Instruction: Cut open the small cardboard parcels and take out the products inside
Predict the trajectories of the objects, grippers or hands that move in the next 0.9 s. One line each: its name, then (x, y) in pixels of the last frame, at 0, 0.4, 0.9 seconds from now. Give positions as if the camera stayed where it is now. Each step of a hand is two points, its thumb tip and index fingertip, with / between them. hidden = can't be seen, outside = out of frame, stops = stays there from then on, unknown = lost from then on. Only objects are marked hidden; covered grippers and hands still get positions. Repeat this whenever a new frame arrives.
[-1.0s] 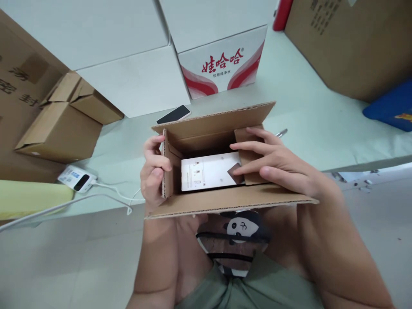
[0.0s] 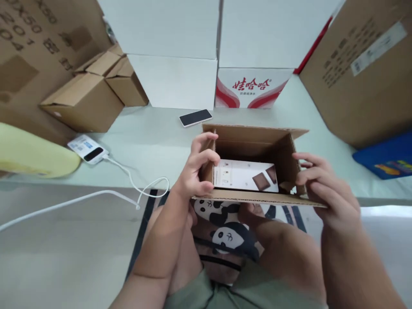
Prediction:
wide brown cardboard parcel: (254, 165) (247, 168) (240, 168)
white product box with brown squares: (246, 176) (234, 184) (243, 177)
left hand: (211, 192)/(212, 169) (227, 192)/(217, 172) (225, 194)/(218, 174)

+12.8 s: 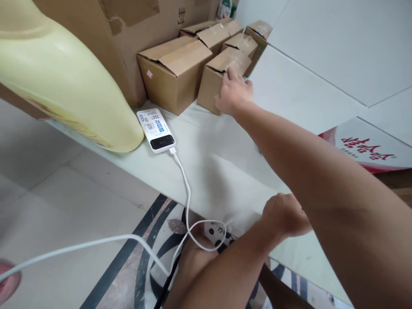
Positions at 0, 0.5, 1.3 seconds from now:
narrow taped cardboard parcel: (222, 79) (273, 153) (373, 232)
left hand: (311, 217)/(304, 222) (297, 192)/(290, 214) (358, 217)/(340, 188)
right hand: (217, 96)/(220, 79) (302, 188)/(306, 161) outside/(398, 254)

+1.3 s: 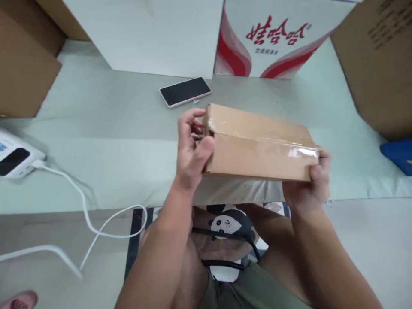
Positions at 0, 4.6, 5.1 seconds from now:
narrow taped cardboard parcel: (259, 144) (312, 185) (311, 185)
left hand: (207, 142)/(203, 114) (269, 199)/(254, 158) (269, 198)/(255, 158)
right hand: (316, 165)/(303, 148) outside outside

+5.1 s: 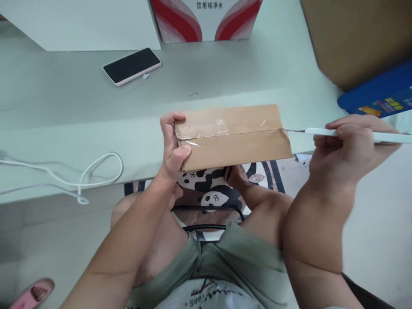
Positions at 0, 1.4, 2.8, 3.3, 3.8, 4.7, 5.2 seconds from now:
white utility knife: (351, 135) (310, 146) (255, 118) stops
narrow taped cardboard parcel: (232, 137) (231, 135) hidden (243, 161) (256, 153) (224, 134) (229, 127)
yellow cream puff snack box: hidden (225, 149) hidden (228, 170) (227, 170) (216, 146) (197, 128)
left hand: (191, 153)/(182, 121) (183, 145)/(158, 121) unknown
right hand: (339, 133)/(327, 129) (317, 135)/(300, 141) (327, 106)/(335, 101) (252, 164)/(236, 161) (291, 158)/(283, 138) (216, 151)/(212, 128) (219, 147)/(217, 113)

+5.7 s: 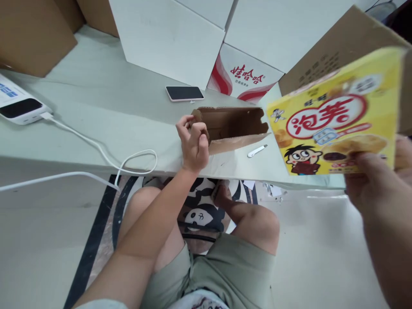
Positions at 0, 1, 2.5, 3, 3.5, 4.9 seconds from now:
narrow taped cardboard parcel: (230, 129) (222, 128) (222, 128) (222, 128) (224, 126) (279, 99)
yellow cream puff snack box: (335, 120) (265, 64) hidden (269, 95) (266, 86) hidden
left hand: (203, 137)/(206, 132) (262, 50)/(249, 65) (234, 167)/(235, 169) (232, 164)/(233, 162) (228, 167)/(229, 168) (224, 158)/(225, 157)
right hand: (338, 154)/(348, 142) (278, 58)/(267, 65) unknown

